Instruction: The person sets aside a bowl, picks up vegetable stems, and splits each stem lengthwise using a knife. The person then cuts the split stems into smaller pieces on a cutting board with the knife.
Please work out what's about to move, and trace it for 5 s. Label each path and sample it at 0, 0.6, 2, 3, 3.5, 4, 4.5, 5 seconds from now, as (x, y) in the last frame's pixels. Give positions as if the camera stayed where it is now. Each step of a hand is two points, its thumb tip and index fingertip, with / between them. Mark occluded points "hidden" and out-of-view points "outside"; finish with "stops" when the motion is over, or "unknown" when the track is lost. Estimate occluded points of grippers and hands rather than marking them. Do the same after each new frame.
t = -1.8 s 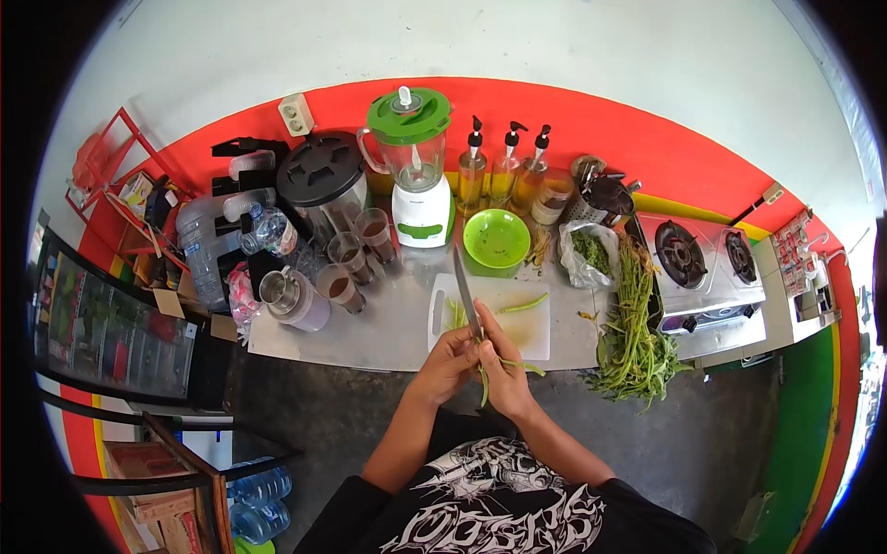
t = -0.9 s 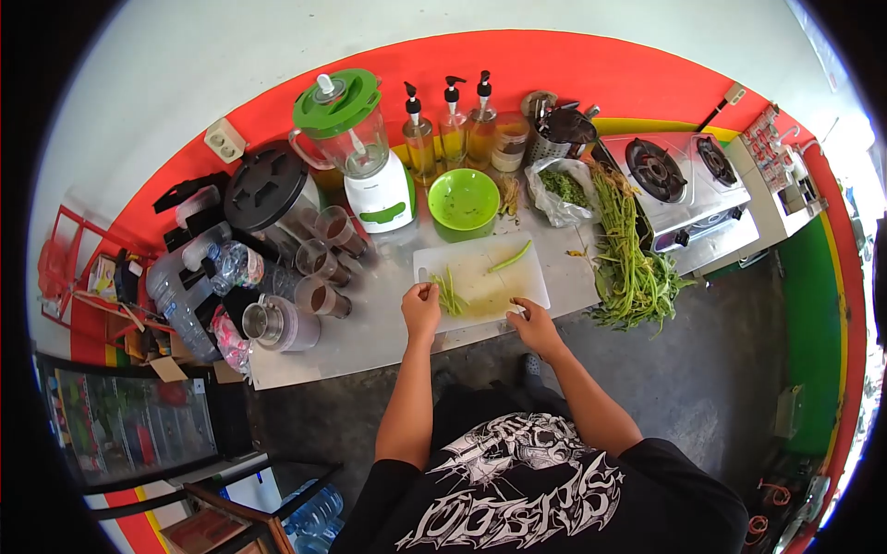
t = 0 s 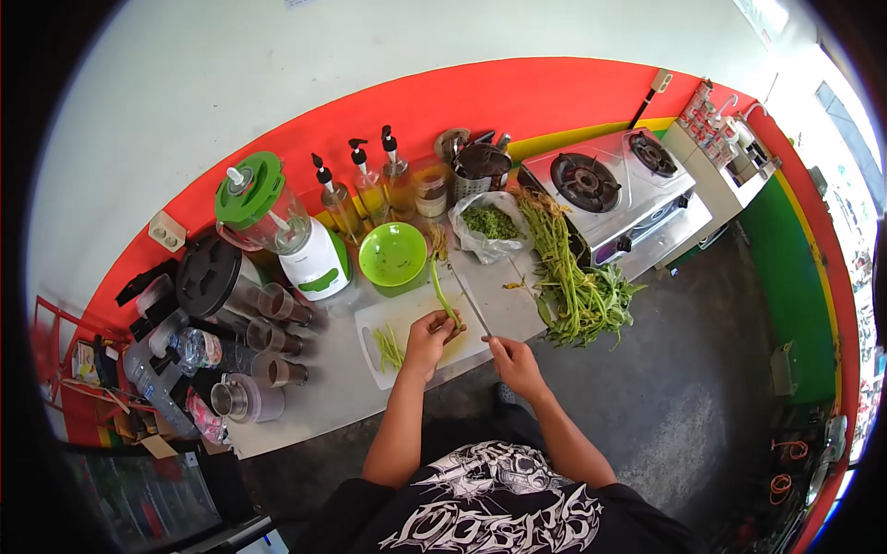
kitchen knife: (473, 305) (409, 337) (384, 309) (369, 324) (381, 332) (377, 333) (378, 339) (378, 328)
thick green vegetable stem: (443, 294) (393, 303) (361, 321) (371, 334) (382, 336) (372, 338) (389, 354) (403, 359)
left hand: (452, 322)/(457, 317) (404, 324)/(406, 313) (374, 335)/(388, 326) (385, 354)/(402, 331) (382, 353)/(401, 330) (376, 350)/(390, 343) (380, 362)/(397, 344) (386, 363)/(408, 348)
right hand: (492, 343)/(485, 340) (448, 355)/(437, 320) (415, 349)/(395, 322) (410, 363)/(393, 328) (415, 369)/(401, 327) (409, 367)/(393, 333) (410, 371)/(396, 334) (416, 371)/(404, 333)

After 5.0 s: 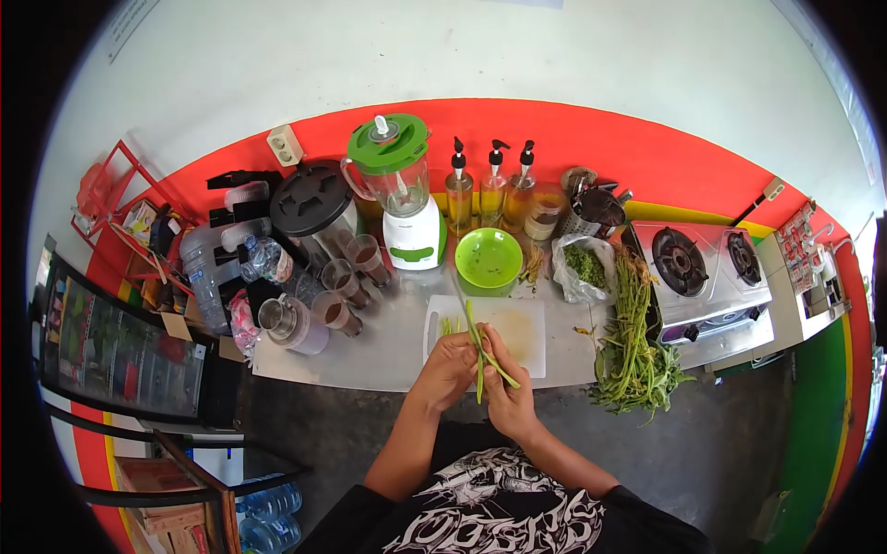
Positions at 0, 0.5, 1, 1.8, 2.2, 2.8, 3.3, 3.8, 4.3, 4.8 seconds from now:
kitchen knife: (468, 314) (464, 316) (462, 320) (465, 327) (465, 321) (447, 314) (483, 318) (480, 319) (471, 328) (465, 331)
left hand: (464, 348)/(488, 343) (461, 341)/(482, 337) (457, 335)/(472, 331) (451, 326)/(467, 318) (461, 317)/(459, 296) (447, 311)/(455, 300) (466, 331)/(472, 301) (484, 355)/(474, 308) (457, 324)/(460, 309) (445, 318)/(452, 311)
right hand: (485, 366)/(489, 329) (478, 369)/(484, 331) (475, 373)/(482, 336) (481, 367)/(481, 330) (480, 365)/(481, 332) (476, 366)/(477, 332) (492, 363)/(492, 331) (490, 367)/(492, 332) (481, 372)/(479, 337) (478, 377)/(474, 342)

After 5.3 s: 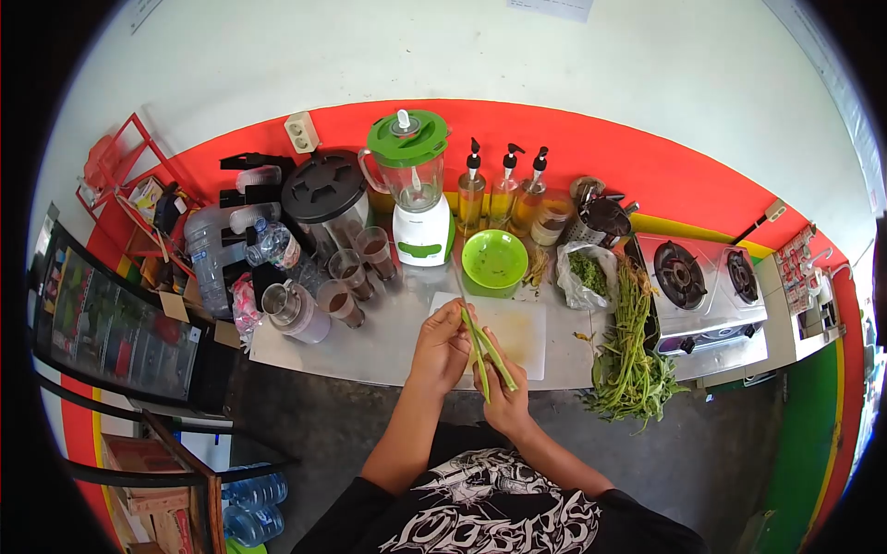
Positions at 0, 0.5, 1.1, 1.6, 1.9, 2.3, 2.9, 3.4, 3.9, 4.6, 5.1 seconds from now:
kitchen knife: (474, 324) (479, 314) (490, 301) (525, 318) (530, 323) (519, 314) (466, 326) (471, 331) (472, 324) (476, 323) (481, 331)
thick green vegetable stem: (481, 350) (491, 343) (492, 340) (491, 339) (494, 337) (502, 325) (444, 306) (448, 300) (448, 291) (456, 301) (472, 311)
left hand: (456, 308)/(465, 307) (468, 313)/(484, 305) (488, 349)/(487, 349) (492, 341)/(489, 338) (491, 335)/(487, 332) (503, 335)/(502, 335) (454, 328)/(453, 319) (461, 322)/(457, 308) (464, 315)/(460, 301) (468, 319)/(473, 321) (471, 322)/(481, 334)
right hand: (485, 367)/(484, 335) (491, 353)/(493, 319) (504, 348)/(503, 322) (530, 353)/(534, 333) (534, 357)/(541, 339) (503, 353)/(501, 356) (490, 357)/(474, 343) (491, 360)/(482, 341) (494, 354)/(486, 334) (498, 354)/(488, 337) (499, 356)/(486, 345)

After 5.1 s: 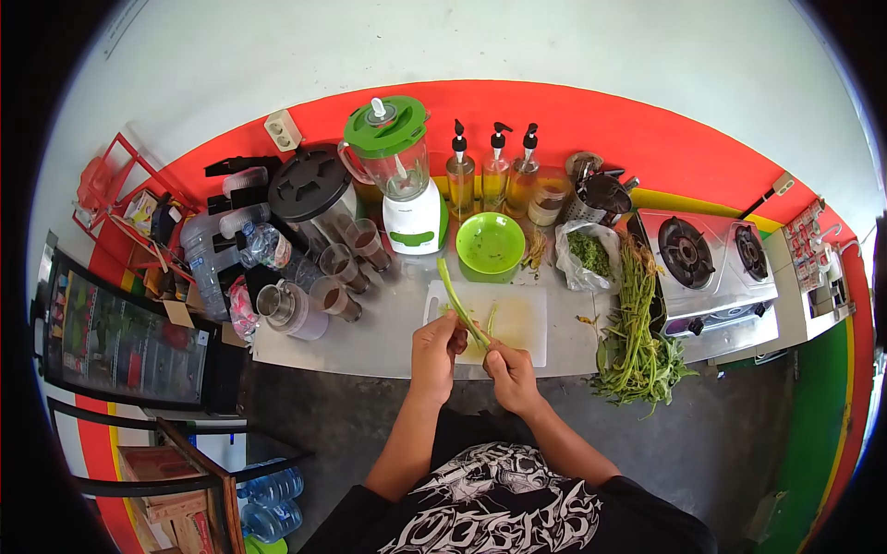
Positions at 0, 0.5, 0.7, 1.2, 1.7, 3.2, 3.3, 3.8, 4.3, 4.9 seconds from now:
kitchen knife: (471, 324) (472, 317) (470, 323) (472, 312) (466, 320) (464, 315) (464, 315) (469, 312) (444, 308) (455, 292)
thick green vegetable stem: (459, 305) (459, 308) (461, 311) (468, 315) (469, 317) (477, 334) (478, 336) (484, 347) (475, 328) (447, 330)
left hand: (458, 316)/(470, 328) (461, 318)/(466, 323) (461, 319)/(467, 321) (471, 326)/(480, 328) (459, 320)/(467, 319) (470, 322)/(473, 319) (470, 323)/(475, 320) (471, 320)/(478, 321) (477, 334)/(476, 344) (442, 345)/(444, 350)
right hand: (490, 350)/(478, 338) (489, 351)/(480, 332) (488, 352)/(479, 357) (495, 344)/(488, 363) (488, 353)/(482, 326) (484, 350)/(483, 318) (485, 350)/(483, 318) (485, 349)/(484, 315) (485, 357)/(482, 314) (470, 337)/(478, 305)

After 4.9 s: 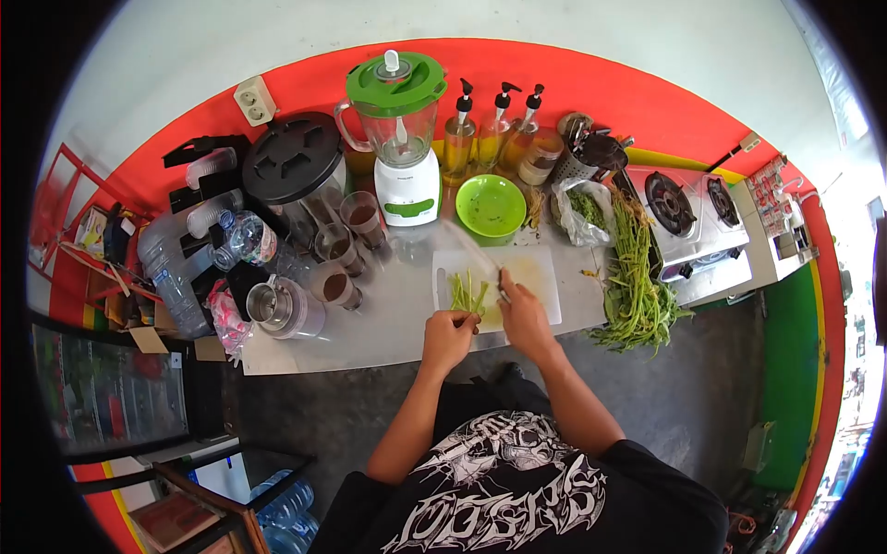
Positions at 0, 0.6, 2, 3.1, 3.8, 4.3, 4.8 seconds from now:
kitchen knife: (481, 259) (520, 288) (513, 298) (520, 303) (513, 299) (506, 306) (494, 284)
thin green stem half: (508, 285) (508, 285) (495, 281) (513, 297) (525, 314) (525, 327) (515, 301)
left hand: (474, 317)/(474, 322) (463, 297)/(455, 286) (516, 298)/(512, 290) (516, 297)/(518, 301) (520, 308)/(525, 307) (512, 307)/(516, 311) (521, 318)/(513, 326)
right hand: (503, 304)/(507, 270) (528, 329)/(536, 311) (538, 326)/(527, 305) (544, 331)/(531, 306) (543, 334)/(531, 301) (534, 339)/(523, 306) (527, 328)/(524, 292)

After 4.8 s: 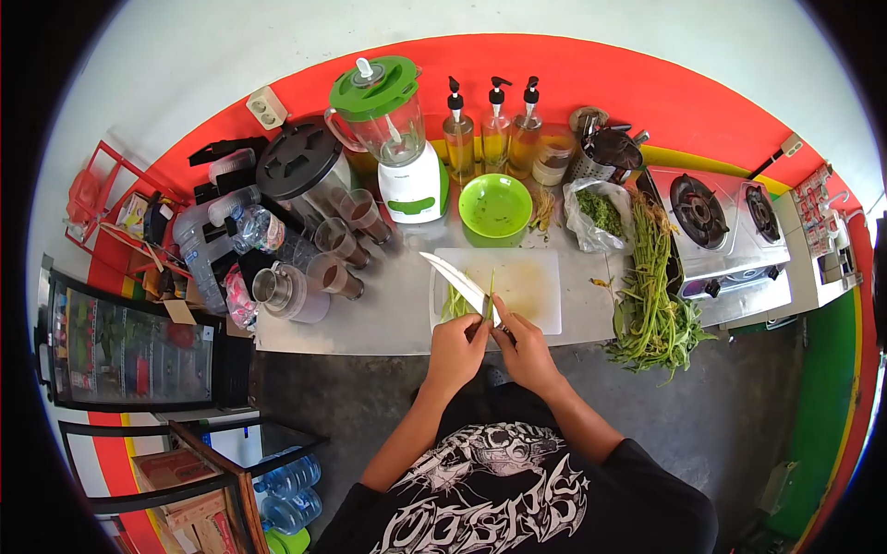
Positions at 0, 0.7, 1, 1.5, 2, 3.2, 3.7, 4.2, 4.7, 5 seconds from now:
kitchen knife: (464, 285) (507, 267) (524, 280) (505, 291) (537, 280) (530, 293) (527, 299) (523, 289) stops
thin green stem half: (489, 305) (483, 300) (471, 296) (464, 298) (470, 300) hidden hidden hidden hidden hidden
left hand: (490, 323)/(484, 331) (477, 326)/(473, 326) (459, 312)/(456, 308) (450, 312)/(446, 304) (447, 325)/(445, 316) (511, 305)/(516, 288) (509, 309)/(518, 298) stops
right hand: (497, 334)/(496, 296) (519, 301)/(524, 282) (529, 312)/(545, 287) (527, 313)/(535, 287) (550, 310)/(556, 294) (533, 329)/(542, 335) (528, 332)/(540, 335) (525, 326)/(537, 327) stops

